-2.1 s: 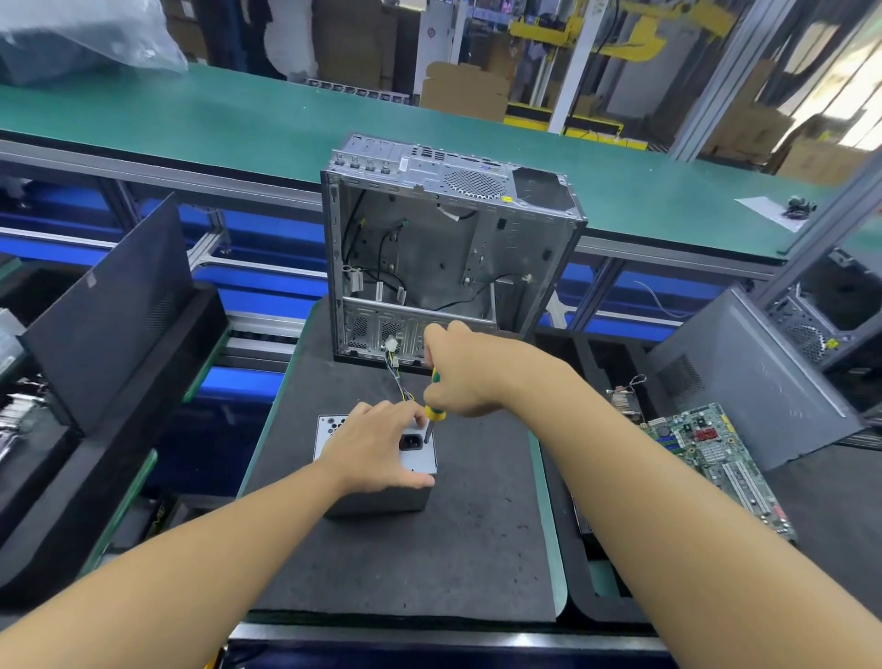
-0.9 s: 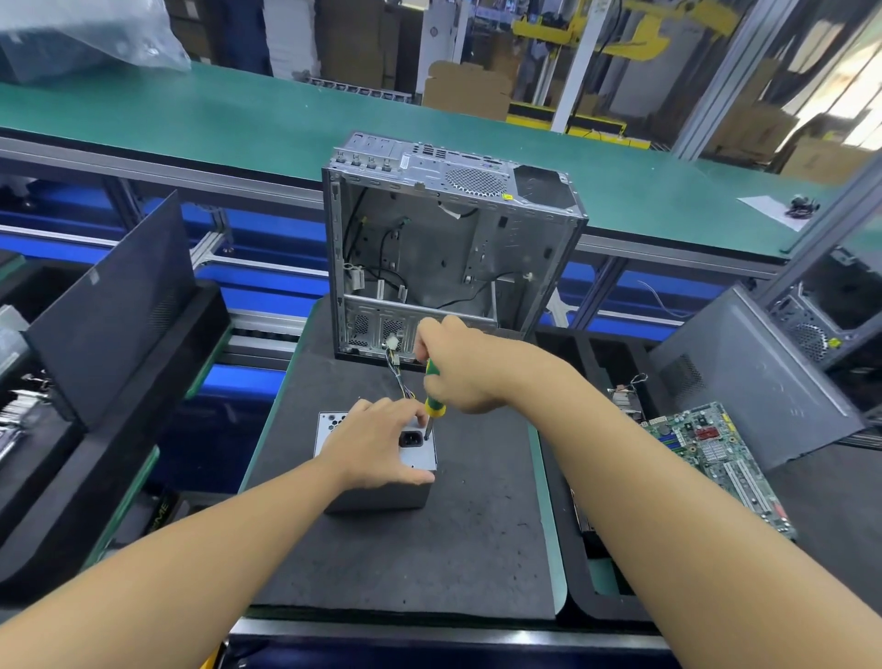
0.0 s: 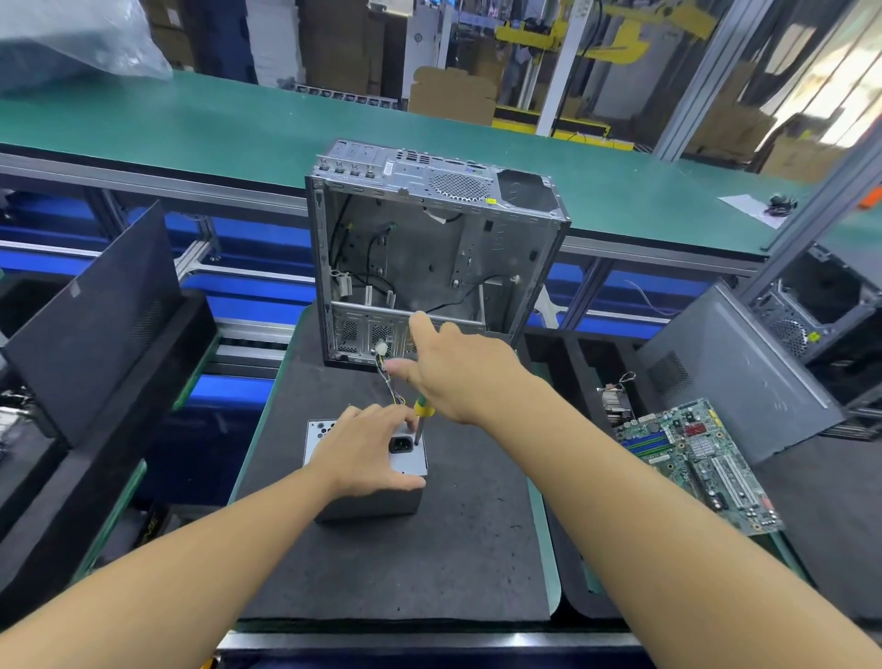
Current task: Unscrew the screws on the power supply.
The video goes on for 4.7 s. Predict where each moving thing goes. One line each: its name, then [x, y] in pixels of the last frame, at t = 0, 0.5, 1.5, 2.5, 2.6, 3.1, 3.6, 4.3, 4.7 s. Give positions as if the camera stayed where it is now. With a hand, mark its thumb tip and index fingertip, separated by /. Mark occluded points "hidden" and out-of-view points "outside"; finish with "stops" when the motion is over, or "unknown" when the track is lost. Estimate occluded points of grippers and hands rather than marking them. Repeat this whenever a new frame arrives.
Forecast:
right hand: [393, 360]/[424, 334] [403, 377]/[401, 358] [404, 353]/[424, 346] [412, 368]/[420, 353] [398, 350]/[425, 346] [397, 352]/[421, 349] [397, 361]/[420, 347] [410, 345]/[427, 342] [405, 364]/[426, 352]

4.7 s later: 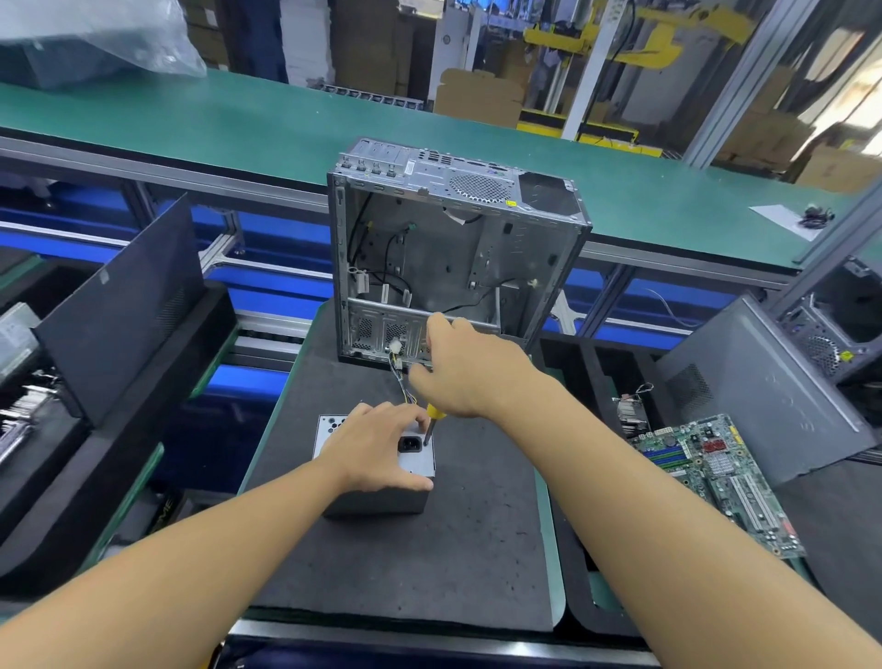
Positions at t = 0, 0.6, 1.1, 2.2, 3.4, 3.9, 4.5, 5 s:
green and yellow screwdriver: [436, 412] [436, 409] [432, 412] [436, 414] [435, 415] [444, 398] [576, 412] [704, 490]
small screw: [426, 444] [425, 444] [424, 444] [425, 447] [430, 444] [426, 431] [540, 437] hidden
left hand: [433, 485]/[420, 432] [440, 488]/[422, 432] [431, 458]/[417, 439] [434, 465]/[419, 439] [423, 449]/[420, 449] [419, 438]/[422, 441] [534, 443]/[543, 438] [592, 535]/[595, 542]
right hand: [416, 364]/[438, 352] [408, 355]/[444, 346] [410, 361]/[437, 352] [411, 360]/[435, 358] [436, 382]/[421, 367] [446, 366]/[432, 354] [583, 371]/[582, 373] [712, 451]/[713, 456]

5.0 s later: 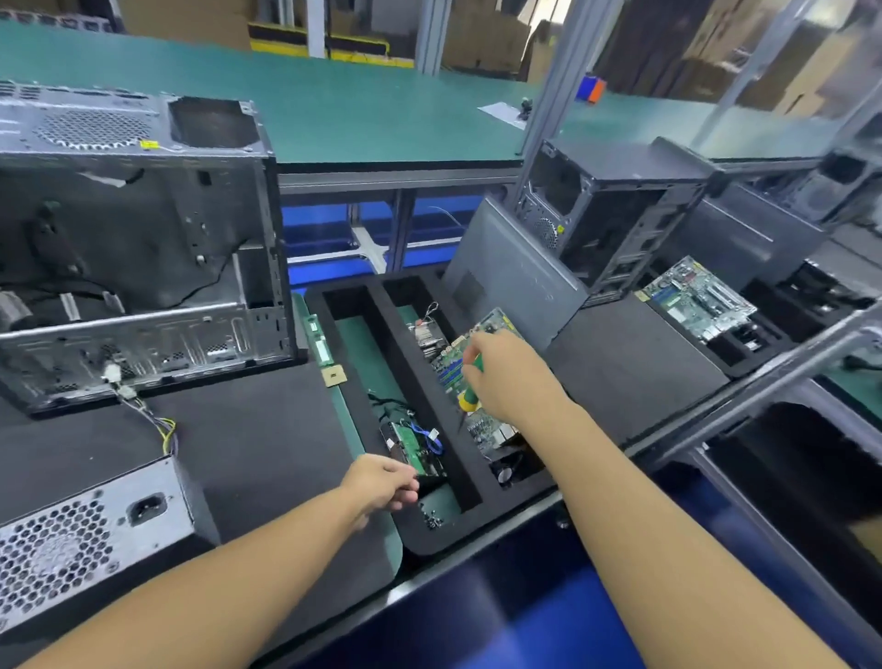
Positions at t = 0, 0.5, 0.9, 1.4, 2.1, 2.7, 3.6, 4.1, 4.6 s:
green and yellow screwdriver: [469, 400] [492, 413] [374, 386] [66, 439] [51, 466] [41, 458] [35, 464] [33, 472] [35, 491]
gray metal power supply: [90, 552] [90, 552] [90, 552] [132, 536] [126, 533] [125, 532] [129, 533] stops
left hand: [408, 475]/[413, 479] [409, 471]/[423, 478] [357, 433]/[369, 436] [113, 478]/[162, 449] [116, 533]/[114, 515] [107, 513]/[107, 513] [112, 511]/[97, 522] [112, 510]/[95, 522] [156, 550]/[108, 474]
right hand: [466, 363]/[469, 366] [494, 372]/[495, 373] [362, 341]/[373, 322] outside/[48, 346] outside/[20, 405] outside/[12, 397] outside/[1, 401] outside/[14, 406] outside/[11, 414]

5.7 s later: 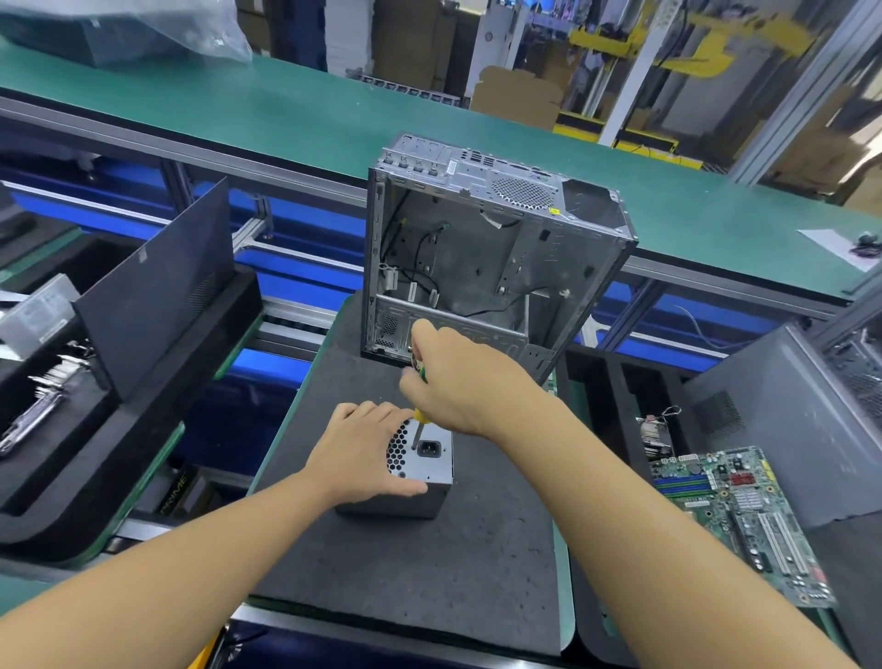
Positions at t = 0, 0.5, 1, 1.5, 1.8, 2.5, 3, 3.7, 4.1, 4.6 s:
green and yellow screwdriver: [420, 417] [416, 410] [414, 404] [411, 412] [414, 421] [421, 429] stops
small screw: [413, 448] [414, 448] [412, 448] [411, 450] [412, 463] stops
left hand: [429, 486]/[411, 425] [428, 486]/[413, 424] [426, 488]/[415, 420] [423, 490]/[416, 421] [418, 506]/[413, 442] stops
right hand: [406, 367]/[428, 363] [418, 380]/[420, 359] [427, 375]/[417, 357] [418, 383]/[415, 363] [394, 361]/[418, 369] [423, 371]/[423, 365] [419, 374]/[421, 376] [416, 397]/[414, 377] [415, 369]/[423, 372] [413, 366]/[431, 375]

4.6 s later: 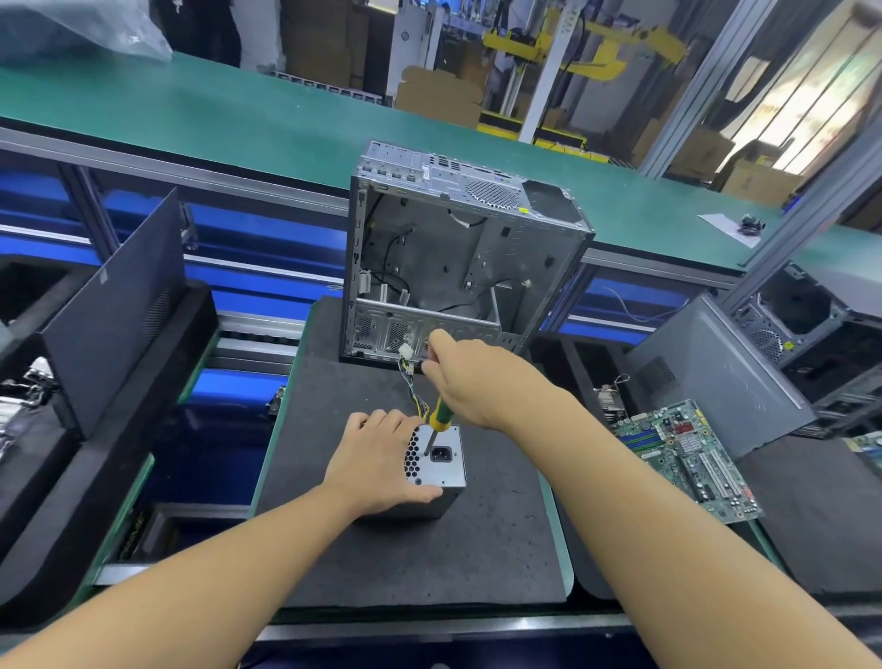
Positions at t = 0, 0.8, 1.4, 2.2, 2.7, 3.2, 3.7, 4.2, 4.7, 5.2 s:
left hand: [441, 491]/[420, 427] [439, 485]/[415, 430] [439, 486]/[417, 428] [440, 486]/[419, 427] [439, 486]/[419, 429] [439, 484]/[420, 422] [440, 488]/[419, 427] [441, 490]/[417, 429] [442, 489]/[419, 428] [423, 471]/[421, 456]
right hand: [429, 360]/[444, 366] [429, 383]/[424, 373] [424, 384]/[426, 372] [435, 368]/[431, 366] [427, 358]/[442, 361] [422, 353]/[444, 356] [419, 377]/[435, 362] [429, 382]/[432, 362] [435, 396]/[433, 380] [441, 394]/[435, 382]

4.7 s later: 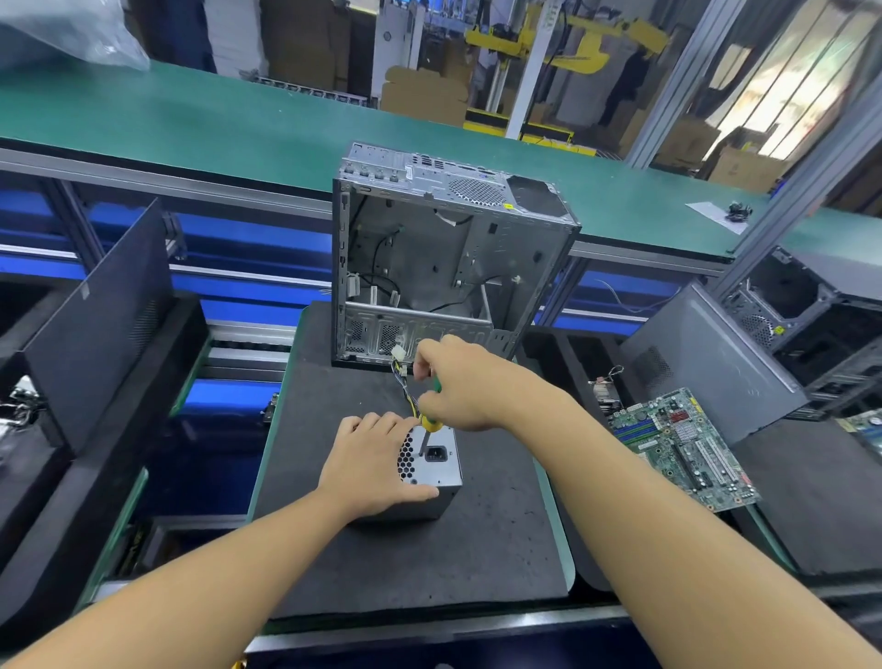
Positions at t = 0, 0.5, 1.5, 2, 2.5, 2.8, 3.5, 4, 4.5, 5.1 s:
green and yellow screwdriver: [429, 421] [435, 427] [438, 428] [434, 430] [435, 428] [441, 423] [466, 405] [594, 421] [727, 490] [718, 486]
gray metal power supply: [400, 473] [397, 475] [396, 474] [400, 474] [399, 475] [401, 475] [401, 474] [383, 468] stops
left hand: [439, 490]/[413, 429] [419, 473]/[416, 457] [425, 463]/[414, 448] [429, 464]/[417, 447] [423, 460]/[421, 461] [422, 457]/[423, 461] [401, 436]/[411, 446] [547, 435]/[533, 460] [616, 510]/[624, 516] [623, 496]/[634, 512]
right hand: [425, 397]/[424, 381] [432, 395]/[425, 383] [432, 401]/[439, 385] [433, 402]/[432, 382] [433, 402]/[430, 377] [447, 382]/[434, 371] [472, 369]/[464, 361] [605, 389]/[602, 384] [737, 460]/[735, 457] [728, 456]/[722, 453]

